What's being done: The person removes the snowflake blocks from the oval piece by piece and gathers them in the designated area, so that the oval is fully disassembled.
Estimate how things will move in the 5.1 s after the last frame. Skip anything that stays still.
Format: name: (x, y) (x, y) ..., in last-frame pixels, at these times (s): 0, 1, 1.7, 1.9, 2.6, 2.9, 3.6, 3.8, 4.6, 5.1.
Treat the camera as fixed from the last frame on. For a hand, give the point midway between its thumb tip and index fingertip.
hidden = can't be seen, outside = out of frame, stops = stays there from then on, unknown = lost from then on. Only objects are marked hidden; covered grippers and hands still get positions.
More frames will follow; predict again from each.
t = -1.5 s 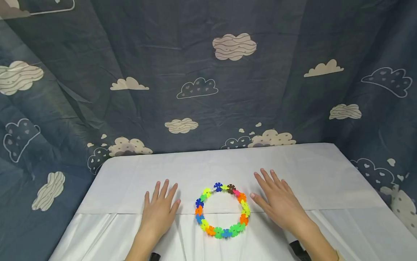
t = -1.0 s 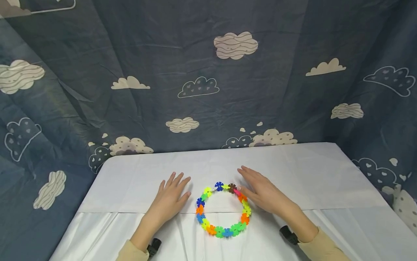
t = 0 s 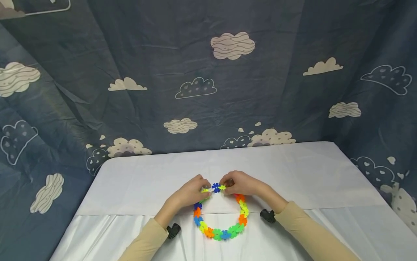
multicolored chain of snowflake blocks: (221, 212) (213, 194) (212, 197) (211, 198) (215, 193) (215, 188) (216, 193) (215, 197) (216, 200) (217, 205)
yellow snowflake block: (223, 188) (220, 172) (219, 181) (218, 182) (222, 183) (223, 182) (220, 183) (220, 183) stops
brown snowflake block: (230, 184) (228, 174) (228, 183) (228, 183) (230, 184) (230, 184) (229, 186) (229, 187) hidden hidden
pink snowflake block: hidden (233, 176) (233, 187) (232, 187) (237, 191) (236, 191) (234, 190) (235, 193) (233, 195) (234, 196)
left hand: (217, 190) (215, 169) (214, 178) (213, 178) (216, 182) (216, 182) (219, 186) stops
right hand: (228, 188) (223, 172) (226, 180) (225, 181) (224, 183) (225, 183) (222, 185) (222, 186) (223, 193) (222, 191)

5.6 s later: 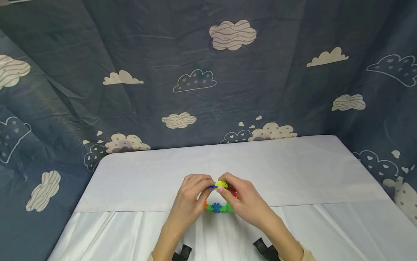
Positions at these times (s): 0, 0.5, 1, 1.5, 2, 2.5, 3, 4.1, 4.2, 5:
multicolored chain of snowflake blocks: (218, 202) (217, 203) (216, 203) (217, 205) (212, 175) (221, 165) (229, 165) (230, 170) (235, 169) (250, 169)
yellow snowflake block: (222, 185) (220, 184) (220, 183) (223, 180) (234, 172) (225, 183) (218, 189) (212, 186) (213, 187) (212, 191)
brown snowflake block: hidden hidden hidden (232, 184) (241, 174) (233, 185) (227, 190) (218, 193) stops
pink snowflake block: (235, 194) (233, 195) (233, 194) (236, 190) (245, 176) hidden hidden hidden hidden (229, 191)
left hand: (221, 187) (219, 186) (219, 184) (214, 180) (193, 172) (192, 177) (217, 184) (219, 188) (220, 189) (221, 191)
right hand: (223, 189) (222, 188) (222, 187) (225, 182) (235, 174) (228, 186) (222, 192) stops

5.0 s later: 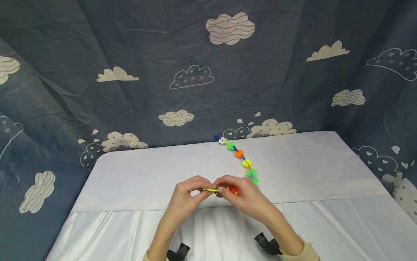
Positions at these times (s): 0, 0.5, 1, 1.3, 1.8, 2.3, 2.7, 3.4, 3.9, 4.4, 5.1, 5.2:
yellow snowflake block: (210, 190) (209, 188) (210, 189) (211, 190) (204, 183) (181, 188) (170, 192) stops
brown snowflake block: (220, 191) (219, 191) (219, 191) (218, 189) (215, 189) (216, 189) (215, 190) (215, 190) (214, 190) (208, 186) stops
pink snowflake block: (228, 189) (229, 189) (229, 188) (229, 188) (227, 188) (227, 188) (226, 188) hidden hidden (216, 188) stops
orange snowflake block: (235, 191) (234, 191) (235, 189) (234, 189) (232, 190) (232, 189) (231, 190) (231, 190) (228, 191) (224, 189) stops
left hand: (220, 190) (218, 188) (219, 190) (219, 189) (214, 183) (191, 184) (179, 188) (211, 187) (219, 190) (212, 185) (217, 186) (216, 186)

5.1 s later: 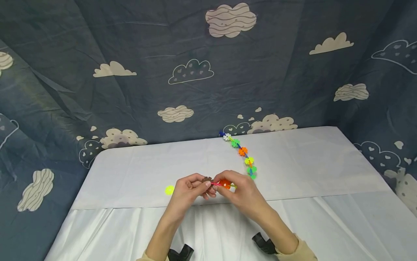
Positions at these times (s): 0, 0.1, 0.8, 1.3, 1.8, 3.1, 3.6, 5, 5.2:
brown snowflake block: (207, 182) (207, 182) (207, 182) (203, 180) (182, 177) hidden (176, 185) stops
pink snowflake block: (216, 184) (216, 184) (215, 184) (216, 184) (215, 184) (216, 183) (213, 187) (189, 172) (178, 175)
left hand: (217, 183) (217, 183) (216, 182) (211, 180) (189, 175) (216, 183) (222, 187) (200, 172) (187, 172)

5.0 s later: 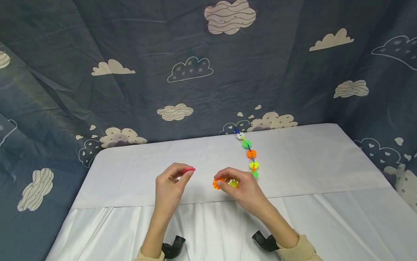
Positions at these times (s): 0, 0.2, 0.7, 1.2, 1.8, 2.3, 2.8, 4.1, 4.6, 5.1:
pink snowflake block: (190, 170) (178, 173) (169, 188) stops
orange snowflake block: (218, 184) (217, 185) (217, 185) (217, 186) (214, 184) (210, 180) (212, 182) (197, 179) (181, 183) (183, 184)
left hand: (200, 170) (187, 170) (177, 181) (217, 184) (218, 184) (213, 178) (220, 183) (204, 178) (186, 179) (193, 176)

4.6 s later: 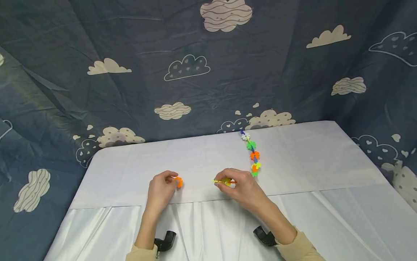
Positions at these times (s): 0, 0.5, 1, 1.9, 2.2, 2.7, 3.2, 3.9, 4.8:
yellow snowflake block: (219, 181) (218, 183) (216, 184) (210, 182) (209, 180) (183, 171) (184, 192) hidden hidden
yellow snowflake block: (226, 181) (225, 182) (223, 181) (219, 182) (219, 181) (218, 185) (217, 186) (214, 186) (208, 181)
left hand: (184, 178) (191, 175) (220, 184) (218, 183) (219, 180) (192, 168) (189, 172) (222, 186) (215, 182)

